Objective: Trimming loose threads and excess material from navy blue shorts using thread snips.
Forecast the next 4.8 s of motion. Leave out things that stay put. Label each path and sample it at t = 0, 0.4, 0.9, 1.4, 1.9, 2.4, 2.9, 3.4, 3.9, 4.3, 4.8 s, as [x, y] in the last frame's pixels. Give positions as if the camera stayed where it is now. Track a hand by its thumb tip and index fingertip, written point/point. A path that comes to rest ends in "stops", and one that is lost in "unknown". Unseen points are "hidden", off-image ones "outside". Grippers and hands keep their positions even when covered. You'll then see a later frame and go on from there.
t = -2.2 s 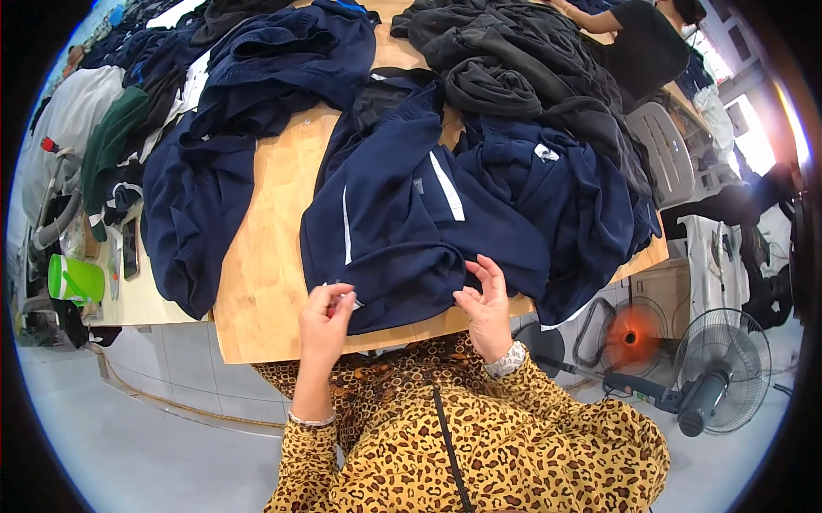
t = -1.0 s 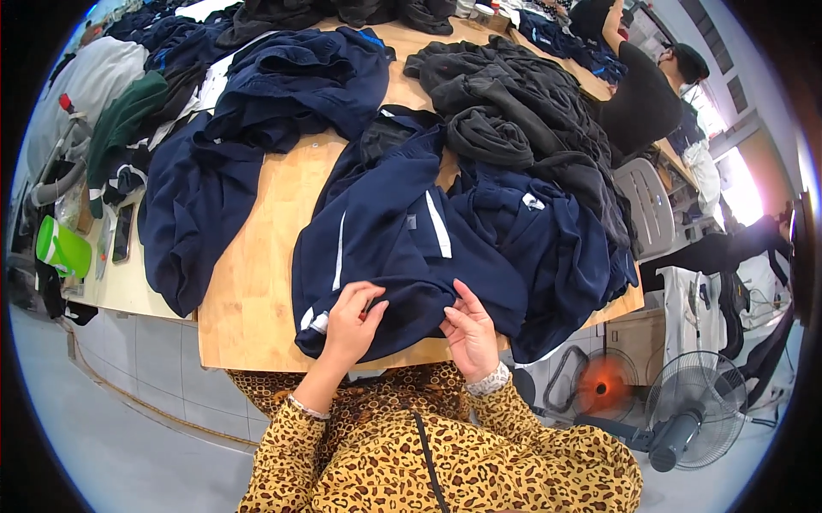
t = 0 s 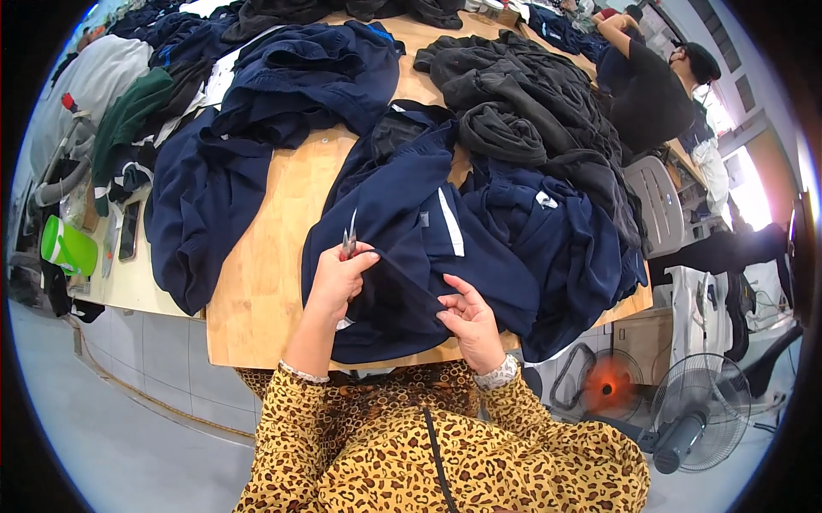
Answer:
metal thread snips: [348, 245] [357, 248] [360, 282] [364, 317] [368, 352] [383, 334] [399, 316] [405, 312] [419, 293] [422, 298] [415, 310]
left hand: [375, 254]/[371, 254] [384, 257]/[382, 254] [331, 336]/[335, 335] [308, 341]/[310, 339] [388, 342]/[382, 327] [425, 381]/[423, 378] [426, 318]/[425, 324] [430, 316]/[428, 322] [441, 303]/[436, 311] [438, 309]/[432, 314] [416, 324]/[408, 298]
right hand: [440, 316]/[446, 278] [439, 315]/[434, 285] [450, 319]/[450, 302] [466, 315]/[474, 306] [445, 320]/[456, 299] [449, 309]/[472, 289] [439, 320]/[454, 301] [442, 330]/[432, 320] [437, 318]/[437, 303] [436, 310]/[430, 304] [446, 303]/[440, 304]

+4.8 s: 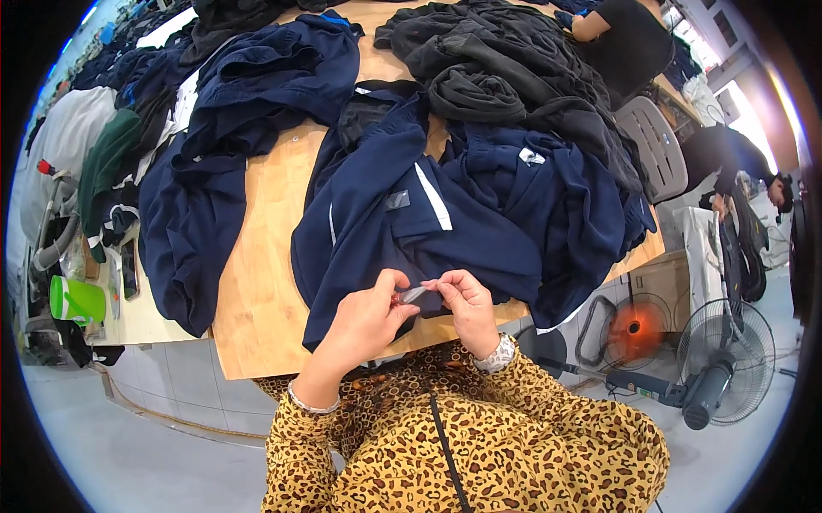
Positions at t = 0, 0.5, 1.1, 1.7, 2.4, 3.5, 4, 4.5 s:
left hand: [413, 309]/[400, 284] [421, 313]/[407, 289] [418, 311]/[404, 289] [426, 297]/[421, 295] [416, 304]/[404, 283] [401, 311]/[390, 283] [317, 348]/[296, 325] [268, 338]/[264, 336]
right hand: [442, 282]/[436, 284] [440, 285]/[435, 286] [442, 283]/[435, 285] [440, 288]/[435, 284] [439, 288]/[435, 287] [453, 295]/[451, 294] [455, 315]/[448, 296] [502, 260]/[504, 244]

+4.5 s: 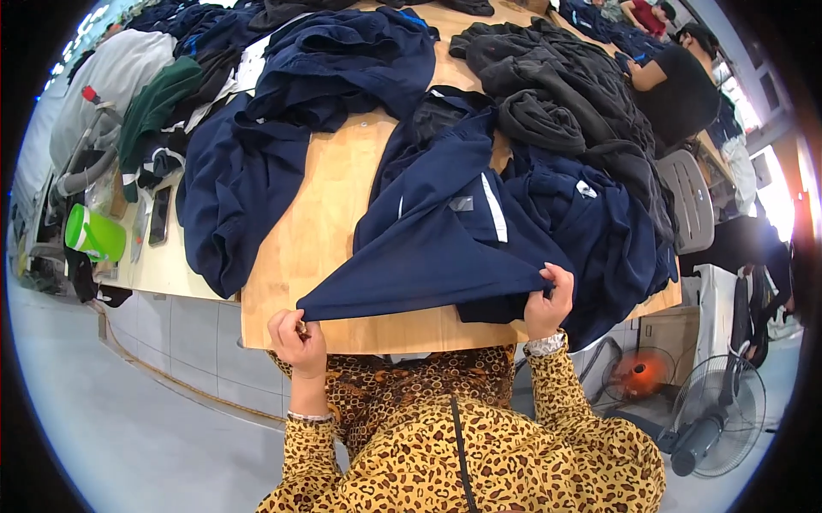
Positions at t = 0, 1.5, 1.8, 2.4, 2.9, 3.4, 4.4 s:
navy shorts with white stripes: [450, 237] [446, 226] [445, 226] [450, 223] [454, 221] [439, 220] [416, 204]
metal thread snips: hidden [327, 245] [329, 247] [320, 260] [325, 257] [242, 287] [381, 281]
left hand: [300, 313]/[299, 310] [359, 243]/[357, 245] [359, 244]/[354, 246] [343, 254]/[335, 237] [353, 264]/[353, 260] [260, 282]/[260, 271] [383, 284]/[379, 271]
right hand: [540, 280]/[547, 264] [409, 295]/[404, 288] [426, 292]/[417, 292] [477, 292]/[477, 288] [468, 302]/[458, 279] [472, 294]/[463, 268] [500, 230]/[502, 223]

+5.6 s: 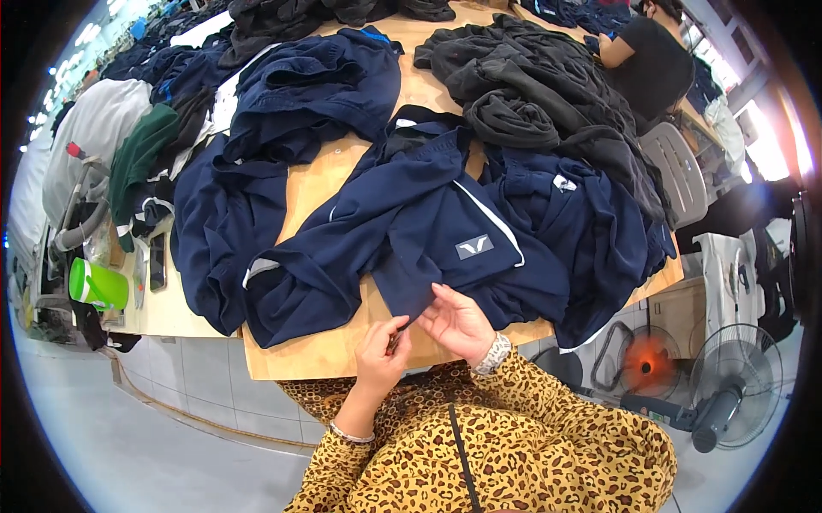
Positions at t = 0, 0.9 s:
left hand: [405, 333]/[404, 318] [397, 318]/[400, 310]
right hand: [437, 285]/[428, 284] [467, 279]/[449, 275]

